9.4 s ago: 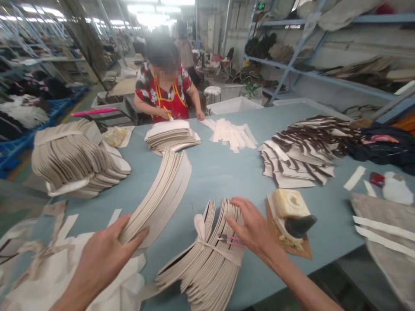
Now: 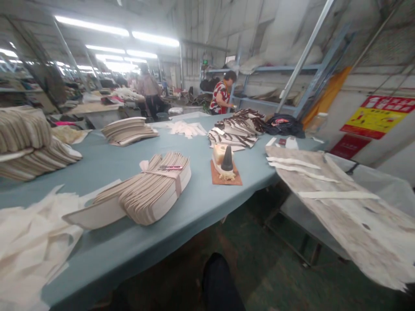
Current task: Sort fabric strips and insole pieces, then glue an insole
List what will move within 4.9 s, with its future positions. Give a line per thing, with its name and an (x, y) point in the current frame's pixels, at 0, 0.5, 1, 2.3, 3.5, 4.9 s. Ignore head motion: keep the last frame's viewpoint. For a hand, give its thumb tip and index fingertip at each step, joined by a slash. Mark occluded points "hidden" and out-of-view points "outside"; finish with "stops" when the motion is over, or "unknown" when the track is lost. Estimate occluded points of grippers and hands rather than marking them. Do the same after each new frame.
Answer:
stack of white and beige insole pieces: hidden (174, 195) (136, 122) (178, 149) (181, 155) (174, 149)

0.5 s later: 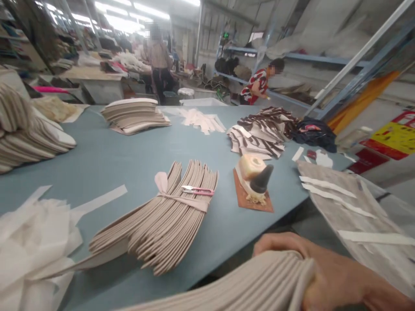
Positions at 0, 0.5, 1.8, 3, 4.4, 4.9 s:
stack of white and beige insole pieces: (237, 289) (168, 131) (198, 152) (200, 158) (196, 154) (196, 154)
stack of white and beige insole pieces: hidden hidden hidden hidden (149, 221) (142, 216)
right hand: outside/(256, 271) (252, 137)/(238, 124) (218, 149)/(221, 149) (212, 175)/(214, 176) (190, 172)/(188, 175) (190, 171)/(189, 176)

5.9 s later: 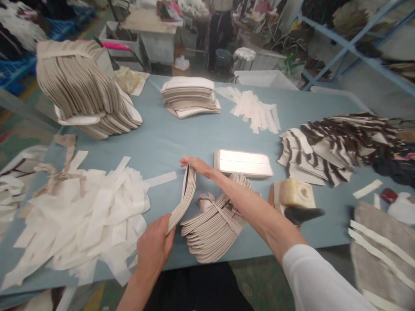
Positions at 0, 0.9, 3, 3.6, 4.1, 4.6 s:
stack of white and beige insole pieces: (184, 199) (175, 217) outside outside (237, 300) (231, 306)
left hand: (171, 225)/(172, 218) (166, 231)/(147, 229) unknown
right hand: (184, 153)/(180, 163) (190, 169)/(188, 181) outside outside outside (260, 307)/(268, 303)

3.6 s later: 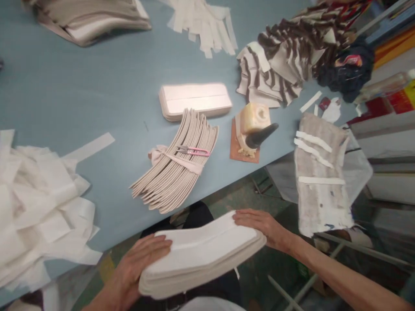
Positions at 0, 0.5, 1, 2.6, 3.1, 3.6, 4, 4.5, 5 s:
stack of white and beige insole pieces: (202, 254) (217, 222) (214, 227) (207, 230) (204, 232) (208, 242) (208, 239) (203, 242) (178, 84)
left hand: (159, 270)/(169, 251) (196, 224)/(201, 217) (193, 233)/(202, 225) (194, 216)/(200, 220) (185, 219)/(192, 219) (185, 231)/(188, 232) (194, 241)/(195, 236) unknown
right hand: (249, 241)/(234, 224) (244, 230)/(237, 220) (235, 218)/(240, 213) unknown

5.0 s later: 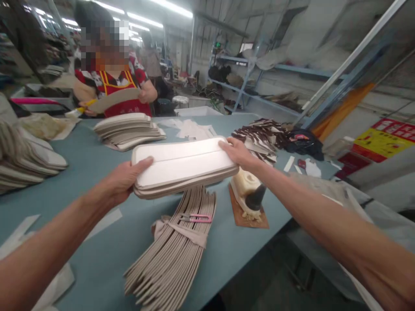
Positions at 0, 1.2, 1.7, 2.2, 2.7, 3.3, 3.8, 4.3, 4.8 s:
stack of white and beige insole pieces: (185, 166) (195, 170) (199, 159) (216, 117) (236, 114) (221, 130) (197, 169) (198, 169) (200, 169)
left hand: (161, 159)/(157, 165) (179, 166)/(170, 171) (174, 158)/(174, 169) (182, 167)/(179, 171) (193, 141)/(188, 144) (177, 168)/(188, 162) (170, 177)/(180, 174) (172, 171)/(172, 183) (171, 187)/(175, 200)
right hand: (218, 141)/(219, 143) (215, 158)/(216, 159) (220, 141)/(219, 146) (247, 128)/(241, 130) (259, 123)/(261, 132) (247, 128)/(246, 133) (214, 149)/(219, 157) unknown

